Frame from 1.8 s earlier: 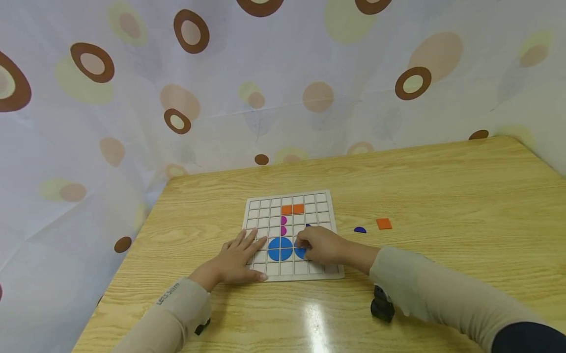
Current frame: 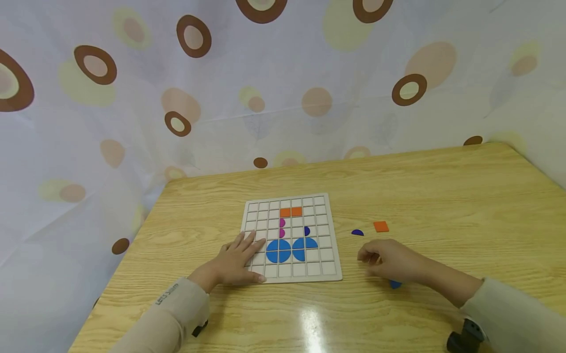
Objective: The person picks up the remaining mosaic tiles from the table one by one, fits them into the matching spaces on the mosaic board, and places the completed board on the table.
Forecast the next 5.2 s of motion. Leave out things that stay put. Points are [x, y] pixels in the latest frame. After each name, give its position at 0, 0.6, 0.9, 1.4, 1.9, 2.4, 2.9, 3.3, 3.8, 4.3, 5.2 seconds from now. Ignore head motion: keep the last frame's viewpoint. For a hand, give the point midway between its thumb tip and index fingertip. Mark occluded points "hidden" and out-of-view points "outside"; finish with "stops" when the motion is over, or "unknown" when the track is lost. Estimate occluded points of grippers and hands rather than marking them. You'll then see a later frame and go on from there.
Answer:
blue quarter-circle tile: [395, 284] [395, 284] [395, 284] [394, 280] [396, 280] [395, 281] [379, 267] [362, 260] [344, 255] [332, 251] [315, 254]
right hand: [364, 264] [387, 269] [394, 273] [393, 278] [395, 277] [397, 276] [382, 263] [368, 254] [349, 250] [335, 246] [321, 248]

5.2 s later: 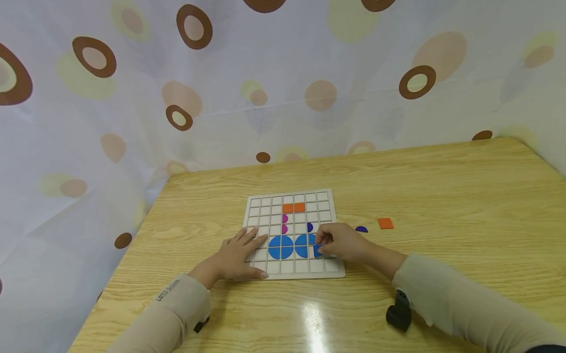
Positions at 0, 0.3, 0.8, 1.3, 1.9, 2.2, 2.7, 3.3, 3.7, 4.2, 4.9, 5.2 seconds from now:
right hand: [324, 245] [321, 245] [319, 246] [318, 247] [319, 247] [321, 245] [336, 240] [357, 229] [363, 227] stops

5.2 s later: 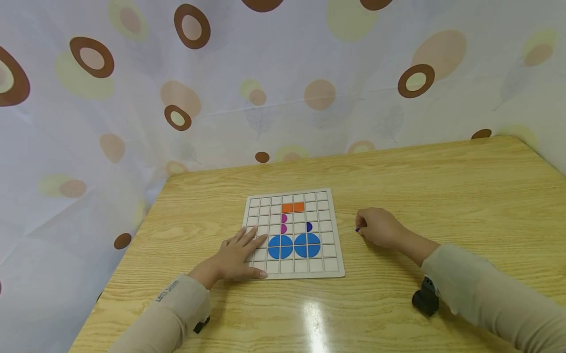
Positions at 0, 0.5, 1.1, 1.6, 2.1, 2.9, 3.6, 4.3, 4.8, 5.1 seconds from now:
dark blue semicircle tile: [358, 229] [359, 230] [359, 231] [359, 232] [357, 232] [337, 218] [327, 215] [318, 215] [310, 216] [310, 216]
right hand: [363, 228] [365, 230] [364, 231] [365, 231] [359, 229] [340, 214] [327, 209] [321, 209] [315, 209] [315, 210]

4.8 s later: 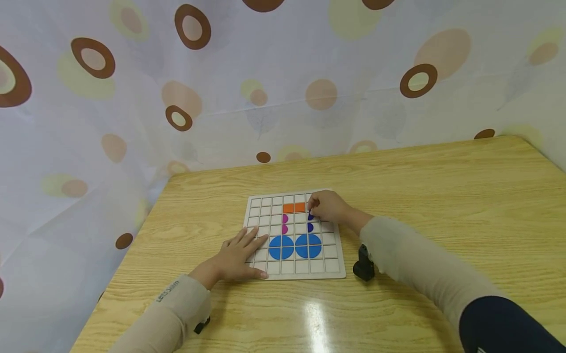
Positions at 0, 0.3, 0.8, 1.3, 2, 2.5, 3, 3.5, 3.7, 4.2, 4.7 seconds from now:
right hand: [316, 210] [315, 210] [315, 210] [315, 211] [328, 210] [348, 207] [365, 211] [379, 216] [383, 217] [388, 220] [388, 221]

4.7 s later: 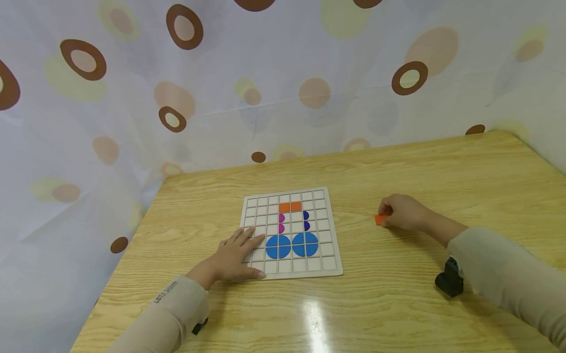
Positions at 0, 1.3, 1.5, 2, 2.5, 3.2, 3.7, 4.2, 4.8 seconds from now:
orange square tile: [381, 220] [369, 221] [364, 220] [342, 211] [322, 205] [311, 203] [308, 205] [307, 205] hidden
right hand: [383, 218] [371, 214] [366, 213] [348, 206] [329, 201] [317, 199] stops

